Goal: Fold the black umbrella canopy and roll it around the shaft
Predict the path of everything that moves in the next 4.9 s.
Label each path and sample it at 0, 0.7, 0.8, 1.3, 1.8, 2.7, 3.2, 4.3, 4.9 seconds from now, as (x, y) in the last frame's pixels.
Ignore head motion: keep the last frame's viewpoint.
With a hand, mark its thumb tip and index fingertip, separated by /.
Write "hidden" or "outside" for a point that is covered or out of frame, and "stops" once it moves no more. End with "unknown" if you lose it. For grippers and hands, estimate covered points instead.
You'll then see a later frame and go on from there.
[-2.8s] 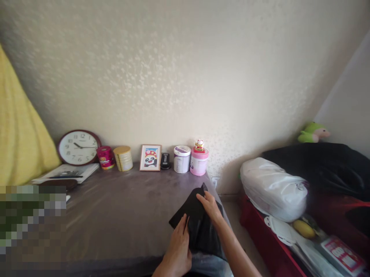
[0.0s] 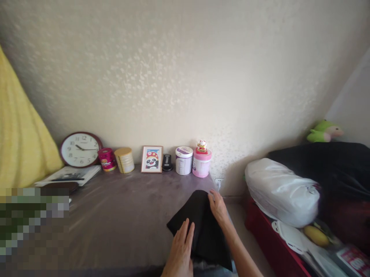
black folding umbrella: (199, 226) (200, 225) (200, 225) (200, 226) (197, 224) (197, 221) (197, 222) (198, 224) (205, 216)
right hand: (210, 195)/(208, 192) (226, 212)/(224, 213) (226, 212)/(224, 213) (220, 213)/(218, 217) (200, 194)/(198, 197) (189, 202)/(185, 201) (197, 191)/(194, 189) (207, 200)/(202, 198) (223, 211)/(220, 211)

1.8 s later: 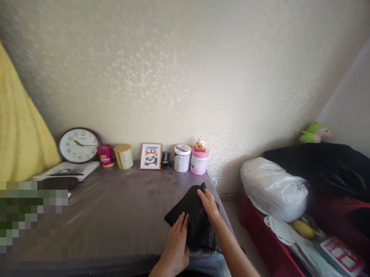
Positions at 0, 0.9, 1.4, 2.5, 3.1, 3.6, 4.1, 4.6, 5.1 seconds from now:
black folding umbrella: (194, 217) (194, 215) (194, 216) (195, 218) (202, 209) (203, 214) (204, 215) (207, 218) (204, 219)
left hand: (181, 250)/(187, 218) (181, 249)/(194, 223) (177, 238)/(191, 219) (176, 247)/(185, 214) (180, 220)/(181, 213) (186, 229)/(185, 219) (188, 240)/(184, 213) (188, 242)/(185, 213) (188, 244)/(186, 214)
right hand: (198, 189)/(196, 192) (187, 197)/(183, 196) (195, 187)/(191, 185) (204, 195)/(200, 194) (219, 205)/(216, 205) unknown

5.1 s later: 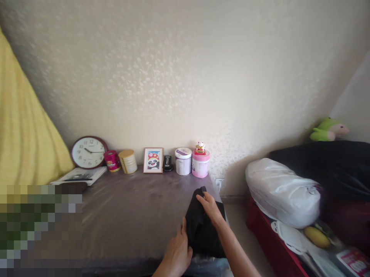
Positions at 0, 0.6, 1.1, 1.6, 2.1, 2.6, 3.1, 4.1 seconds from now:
left hand: (185, 249)/(185, 219) (182, 248)/(180, 226) (183, 259)/(192, 220) (185, 255)/(193, 220) (183, 257)/(191, 220) (183, 254)/(191, 219) (184, 256)/(189, 220) (189, 252)/(194, 222)
right hand: (197, 195)/(199, 199) (189, 199)/(188, 200) (188, 207)/(184, 208) (194, 191)/(191, 191) (204, 191)/(202, 188) (219, 215)/(220, 215) (202, 200)/(201, 203) (188, 203)/(184, 201)

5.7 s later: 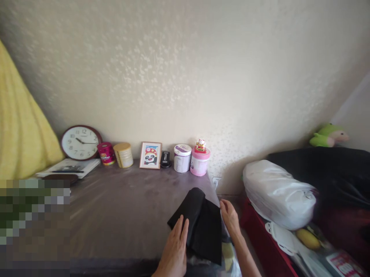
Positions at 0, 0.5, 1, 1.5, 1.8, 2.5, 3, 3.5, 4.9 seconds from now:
left hand: (178, 249)/(188, 220) (180, 251)/(187, 220) (179, 254)/(186, 221) (179, 250)/(182, 225) (176, 250)/(174, 225) (179, 251)/(186, 220) (175, 238)/(187, 215) (175, 237)/(185, 216) (177, 247)/(184, 217)
right hand: (220, 202)/(219, 201) (214, 217)/(215, 216) unknown

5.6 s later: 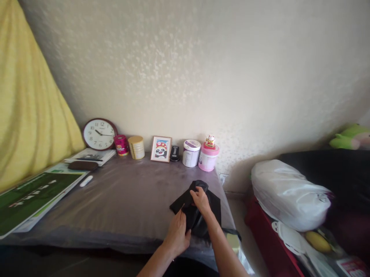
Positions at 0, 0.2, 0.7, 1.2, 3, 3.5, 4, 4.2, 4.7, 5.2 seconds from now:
black folding umbrella: (195, 212) (194, 211) (196, 208) (197, 212) (215, 221) (210, 215) (212, 219) (212, 219) (212, 220) (209, 221)
left hand: (187, 231)/(187, 209) (184, 229)/(180, 207) (187, 235)/(194, 212) (184, 235)/(190, 208) (192, 236)/(193, 212) (196, 239)/(194, 212) (194, 240)/(193, 210) (193, 239)/(193, 209) (193, 241)/(193, 210) (193, 244)/(193, 214)
right hand: (191, 190)/(193, 187) (191, 191)/(190, 189) (188, 199)/(183, 198) (195, 187)/(191, 187) unknown

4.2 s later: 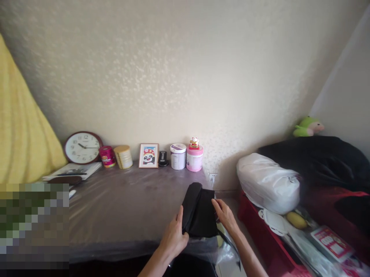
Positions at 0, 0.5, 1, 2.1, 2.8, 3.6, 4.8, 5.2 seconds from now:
left hand: (182, 234)/(181, 206) (182, 235)/(181, 206) (182, 238)/(181, 210) (182, 236)/(185, 211) (181, 240)/(183, 210) (177, 240)/(182, 211) (181, 236)/(189, 211) (181, 236)/(185, 209)
right hand: (214, 201)/(212, 202) (208, 198)/(207, 199) (189, 191)/(190, 190) (189, 189)/(186, 191) (217, 205)/(217, 206) (196, 192)/(194, 193) (185, 200)/(181, 201) (194, 184)/(191, 182)

